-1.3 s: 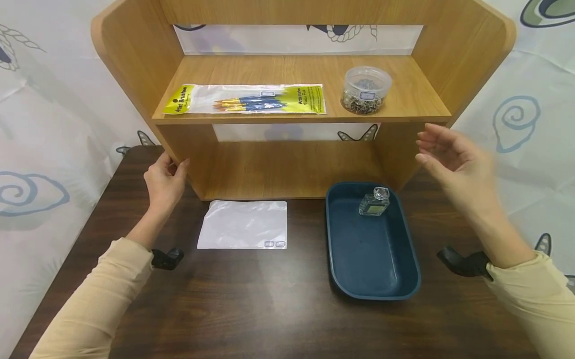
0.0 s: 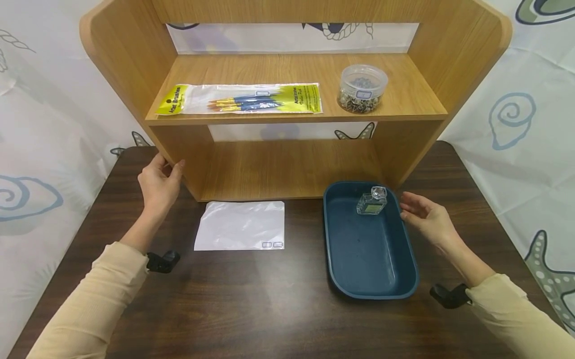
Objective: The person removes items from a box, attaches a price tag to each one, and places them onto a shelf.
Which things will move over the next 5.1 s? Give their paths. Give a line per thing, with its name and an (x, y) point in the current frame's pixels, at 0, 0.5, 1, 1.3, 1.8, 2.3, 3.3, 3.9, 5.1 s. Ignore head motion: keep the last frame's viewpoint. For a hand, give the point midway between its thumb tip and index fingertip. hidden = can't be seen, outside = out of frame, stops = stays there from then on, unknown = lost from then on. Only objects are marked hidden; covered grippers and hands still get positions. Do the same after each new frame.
left hand: (173, 156) (173, 156) (173, 157) (165, 157) (204, 190) (303, 195) (366, 190) stops

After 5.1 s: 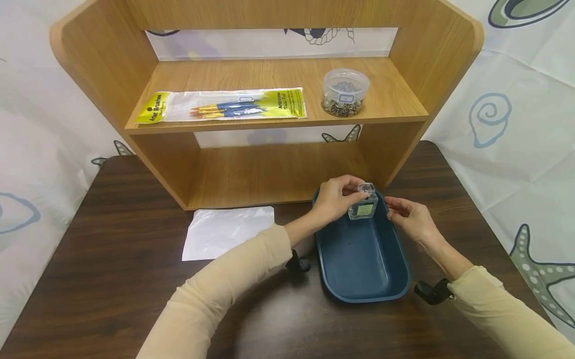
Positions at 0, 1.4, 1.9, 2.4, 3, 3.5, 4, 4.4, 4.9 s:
clear glass perfume bottle: (363, 202) (276, 248) (267, 257) (265, 260) stops
left hand: (358, 190) (266, 237) (257, 250) (255, 254) (253, 257) (253, 259) (243, 246) (198, 220) (184, 223)

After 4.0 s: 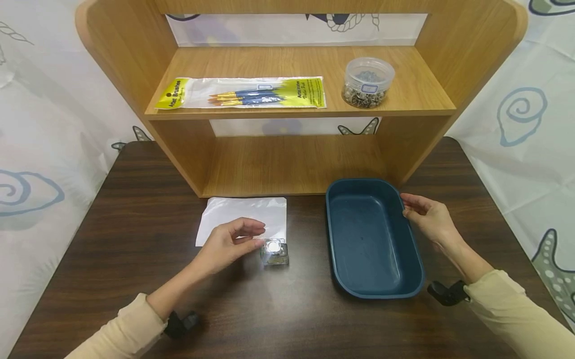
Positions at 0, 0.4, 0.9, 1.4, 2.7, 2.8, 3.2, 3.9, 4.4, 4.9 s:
white label backing sheet: (243, 219) (243, 219) (243, 219) (243, 221) (244, 223) (244, 222) (244, 221) (247, 217) (250, 213) (255, 207)
small blue-bordered price sticker: hidden hidden hidden hidden hidden hidden hidden (276, 237) (280, 233) (285, 228)
left hand: (256, 235) (212, 208) (198, 209) (200, 211) (199, 211) (199, 211) (198, 210) (198, 211) (202, 207) (206, 199)
right hand: (394, 202) (395, 203) (395, 203) (395, 203) (396, 187) (388, 181) (316, 181) (282, 197) (286, 195) (292, 189)

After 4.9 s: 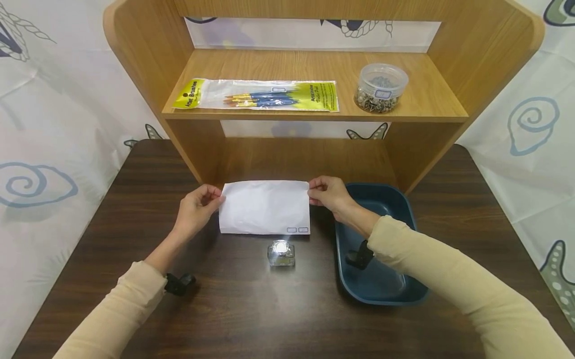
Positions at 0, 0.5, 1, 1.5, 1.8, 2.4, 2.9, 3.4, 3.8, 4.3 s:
white label backing sheet: (265, 207) (263, 188) (266, 185) (269, 187) (270, 189) (272, 191) stops
small blue-bordered price sticker: (292, 229) (294, 204) (299, 197) (301, 199) (303, 200) (304, 204) (304, 203) (304, 206) stops
right hand: (300, 191) (303, 194) (293, 196) (293, 199) (294, 200) (296, 206) (294, 204) (294, 208) stops

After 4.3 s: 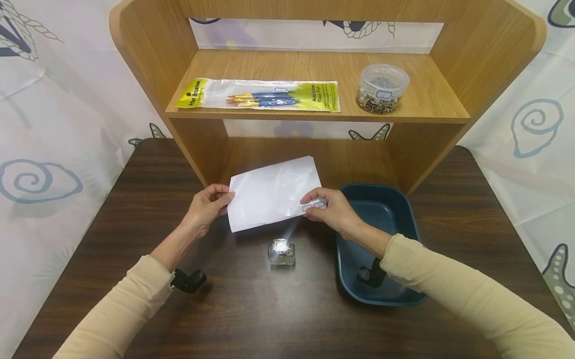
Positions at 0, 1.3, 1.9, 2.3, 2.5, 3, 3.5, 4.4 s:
white label backing sheet: (275, 193) (275, 200) (272, 201) (267, 202) (259, 214) (257, 223) stops
small blue-bordered price sticker: (306, 207) (306, 212) (302, 205) (305, 200) (312, 202) (315, 213) (311, 217) (299, 241)
left hand: (226, 194) (226, 197) (224, 198) (219, 199) (214, 204) (213, 210) (254, 207) (285, 241)
right hand: (297, 210) (297, 215) (296, 207) (301, 201) (307, 202) (309, 211) (306, 217) (302, 234)

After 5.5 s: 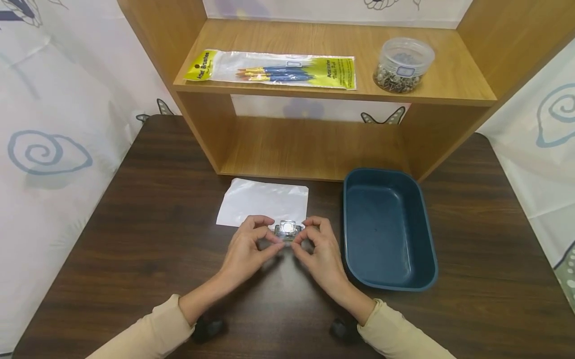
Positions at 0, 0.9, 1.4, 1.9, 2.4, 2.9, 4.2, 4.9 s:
left hand: (274, 245) (274, 243) (274, 243) (274, 243) (274, 242) (274, 241) (257, 228) (189, 140)
right hand: (287, 245) (288, 242) (290, 242) (290, 241) (290, 236) (286, 233) (287, 233) (285, 239)

